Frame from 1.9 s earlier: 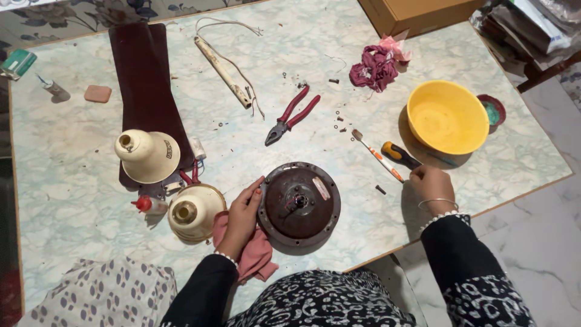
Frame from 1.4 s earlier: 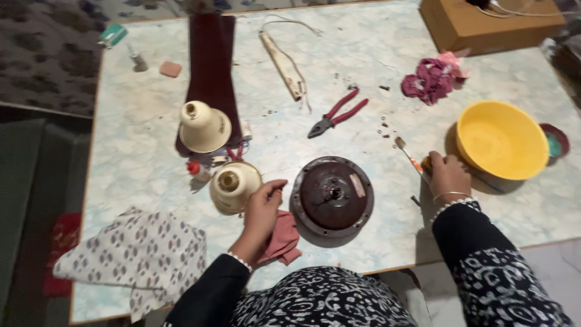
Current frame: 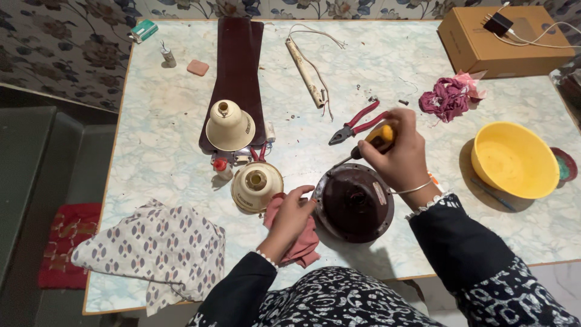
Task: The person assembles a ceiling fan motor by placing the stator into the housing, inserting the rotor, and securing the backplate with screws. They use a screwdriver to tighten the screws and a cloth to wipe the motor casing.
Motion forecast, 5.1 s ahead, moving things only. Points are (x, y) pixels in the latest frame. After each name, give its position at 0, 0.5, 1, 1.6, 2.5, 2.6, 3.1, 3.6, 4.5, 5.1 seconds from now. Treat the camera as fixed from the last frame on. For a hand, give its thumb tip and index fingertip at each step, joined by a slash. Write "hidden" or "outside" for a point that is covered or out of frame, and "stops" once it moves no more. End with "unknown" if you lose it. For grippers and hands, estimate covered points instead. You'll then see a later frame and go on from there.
yellow and black screwdriver: (368, 145) (365, 149) (361, 148) (359, 148) (338, 155) (339, 154) (346, 150) (343, 149) (349, 151) (350, 150)
left hand: (315, 200)/(312, 187) (320, 208)/(316, 184) (319, 208)/(316, 184) (319, 209)/(316, 184) (342, 171)/(337, 146) (342, 165)/(343, 145) (350, 164)/(348, 142) (344, 156)/(344, 138) (345, 166)/(351, 141) (347, 162)/(351, 138)
right hand: (360, 141)/(389, 115) (357, 141)/(373, 133) (352, 141)/(370, 131) (349, 141)/(366, 131) (333, 159)/(344, 146) (331, 157)/(347, 144) (351, 154)/(346, 134) (349, 147)/(340, 130) (352, 149)/(355, 137) (355, 148)/(358, 132)

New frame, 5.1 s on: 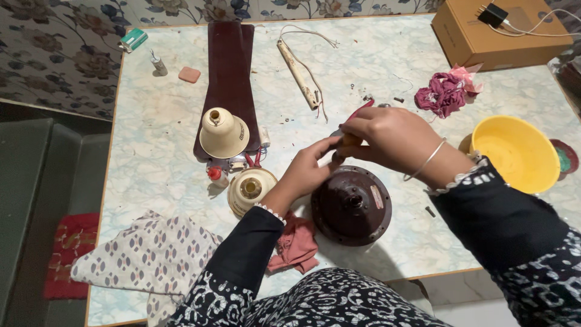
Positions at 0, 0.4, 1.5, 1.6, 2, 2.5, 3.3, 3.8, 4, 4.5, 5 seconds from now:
yellow and black screwdriver: (342, 152) (341, 152) (342, 153) (340, 153) (337, 153) (347, 155) (340, 154) (338, 155) (334, 162) (334, 158) (341, 151)
left hand: (339, 164)/(343, 140) (340, 160)/(340, 143) (337, 160)/(334, 146) (340, 164)/(336, 147) (346, 164)/(338, 146) (330, 180)/(326, 171) (343, 196)/(320, 173) (347, 198)/(323, 172) (345, 199)/(335, 174) (346, 194)/(332, 170) (345, 192)/(329, 170)
right hand: (345, 150)/(348, 134) (340, 152)/(334, 129) (341, 147)/(358, 140) (333, 145)/(358, 139) (342, 161)/(336, 139) (356, 156)/(354, 153) (349, 155)/(348, 146) (347, 156)/(345, 146) (340, 161)/(345, 157) (344, 151)/(348, 153) (346, 144)/(351, 142)

